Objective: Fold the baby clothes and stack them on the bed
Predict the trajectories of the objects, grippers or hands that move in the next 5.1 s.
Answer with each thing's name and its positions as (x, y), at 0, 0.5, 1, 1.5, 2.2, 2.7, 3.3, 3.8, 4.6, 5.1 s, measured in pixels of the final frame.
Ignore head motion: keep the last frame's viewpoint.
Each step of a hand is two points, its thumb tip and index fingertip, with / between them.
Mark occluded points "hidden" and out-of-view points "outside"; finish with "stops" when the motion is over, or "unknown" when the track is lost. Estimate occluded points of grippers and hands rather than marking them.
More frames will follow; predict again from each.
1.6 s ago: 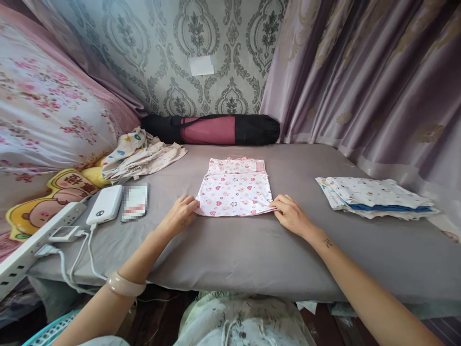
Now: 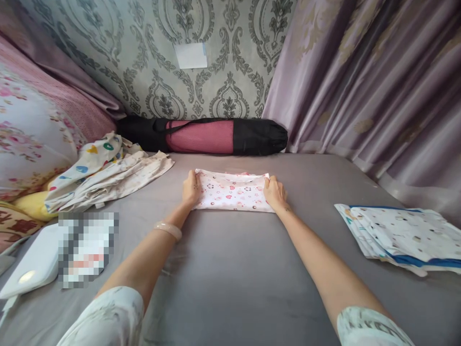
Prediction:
left hand: (199, 175)/(199, 176) (198, 176)/(196, 179) (228, 188)/(227, 180) (225, 187)/(217, 178) (215, 184)/(204, 175) (220, 187)/(211, 178) (225, 189)/(220, 180) (227, 188)/(221, 178) (221, 184)/(219, 177) (213, 186)/(215, 180)
right hand: (267, 180)/(268, 181) (268, 180)/(269, 184) (231, 189)/(229, 179) (236, 189)/(238, 180) (253, 184)/(259, 176) (251, 186)/(257, 177) (246, 185)/(249, 177) (243, 185)/(246, 175) (231, 185)/(233, 175) (225, 187)/(229, 177)

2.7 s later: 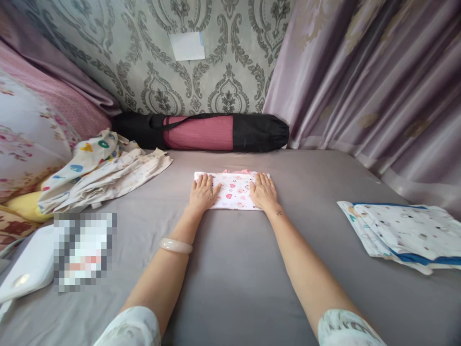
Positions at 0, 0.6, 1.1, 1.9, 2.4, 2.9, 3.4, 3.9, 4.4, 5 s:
left hand: (220, 185)/(210, 175) (225, 187)/(220, 177) (227, 186)/(221, 176) (220, 181)/(219, 175) (212, 184)/(215, 178) (196, 171)/(201, 169) (191, 170)/(197, 170) (185, 169)/(192, 169) (184, 168)/(191, 167) (219, 185)/(220, 177)
right hand: (252, 183)/(258, 174) (246, 183)/(249, 174) (244, 182)/(246, 173) (231, 183)/(233, 172) (225, 185)/(229, 175) (212, 184)/(217, 175) (207, 182)/(211, 173) (201, 184)/(205, 175) (191, 189)/(192, 176) (223, 187)/(224, 176)

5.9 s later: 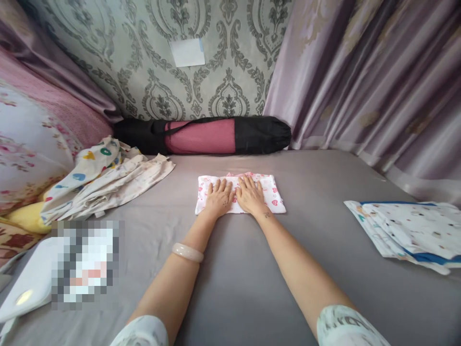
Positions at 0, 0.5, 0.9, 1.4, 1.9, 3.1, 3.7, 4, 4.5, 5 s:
pink and white patterned baby shirt: (238, 194) (238, 194) (238, 194) (238, 194) (240, 194) (247, 181) (252, 239) (251, 244) (247, 233) (247, 233)
left hand: (233, 193)/(231, 183) (234, 191)/(229, 182) (232, 191)/(228, 182) (224, 189)/(220, 180) (216, 180)/(216, 179) (206, 168)/(209, 165) (197, 253)/(214, 244) (199, 258)/(214, 246) (248, 232)/(243, 215) (248, 227)/(240, 210)
right hand: (238, 188)/(239, 178) (249, 185)/(253, 175) (252, 185)/(253, 176) (262, 183)/(264, 176) (261, 178)/(262, 177) (291, 170)/(285, 163) (308, 250)/(289, 247) (308, 255)/(285, 248) (253, 232)/(249, 213) (257, 227)/(254, 208)

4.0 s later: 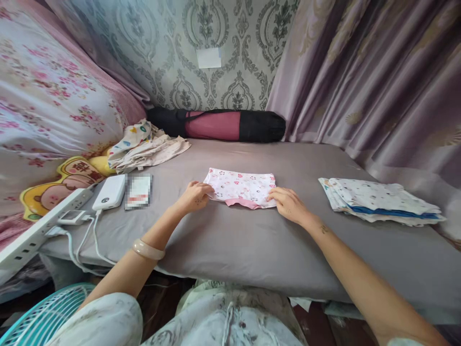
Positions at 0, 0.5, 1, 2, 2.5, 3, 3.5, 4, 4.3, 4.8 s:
left hand: (206, 194)/(217, 191) (241, 188)/(239, 179) (241, 184)/(237, 175) (242, 182)/(243, 176) (239, 181)/(239, 175) (241, 185)/(240, 176) (236, 179)/(233, 171) (230, 177)/(226, 170) (226, 178)/(221, 172) (220, 177)/(217, 172)
right hand: (278, 200)/(264, 197) (244, 188)/(244, 178) (247, 184)/(247, 174) (246, 183)/(244, 175) unknown

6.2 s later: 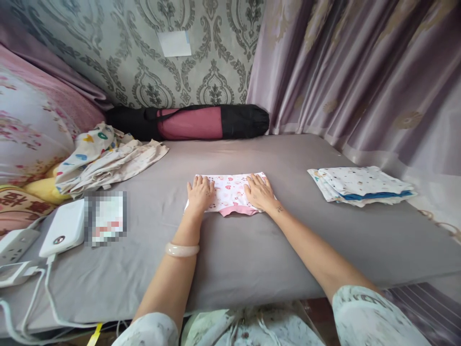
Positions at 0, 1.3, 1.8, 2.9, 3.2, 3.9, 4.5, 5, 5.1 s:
left hand: (212, 183)/(208, 178) (195, 178)/(199, 171) (187, 174)/(192, 170) (205, 179)/(209, 173) (214, 184)/(215, 182) (216, 185)/(213, 178) (200, 192)/(193, 196) (202, 191)/(198, 193) (202, 190)/(198, 193)
right hand: (247, 186)/(248, 177) (220, 186)/(222, 177) (208, 187)/(211, 178) (213, 184)/(214, 175) (217, 186)/(217, 178) (247, 187)/(246, 178) (265, 187)/(271, 193) (262, 187)/(268, 189) (263, 186)/(267, 188)

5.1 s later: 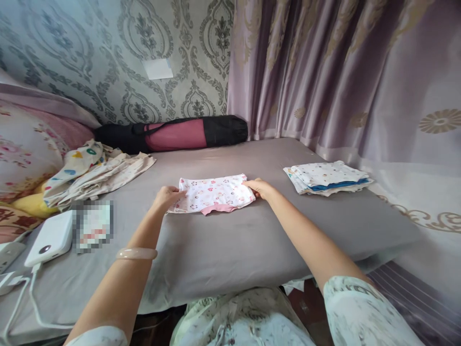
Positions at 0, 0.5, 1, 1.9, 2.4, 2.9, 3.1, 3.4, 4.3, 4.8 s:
pink and white patterned baby shirt: (212, 194) (217, 194) (216, 193) (318, 160) (329, 167) (323, 174) stops
left hand: (187, 193)/(183, 197) (187, 195)/(185, 196) (189, 190)/(183, 194) (294, 156)/(288, 157) (311, 164)/(302, 165) (295, 168)/(290, 166) (316, 170)/(316, 164) (328, 181)/(317, 169) (248, 188)/(242, 178) (237, 187)/(231, 179)

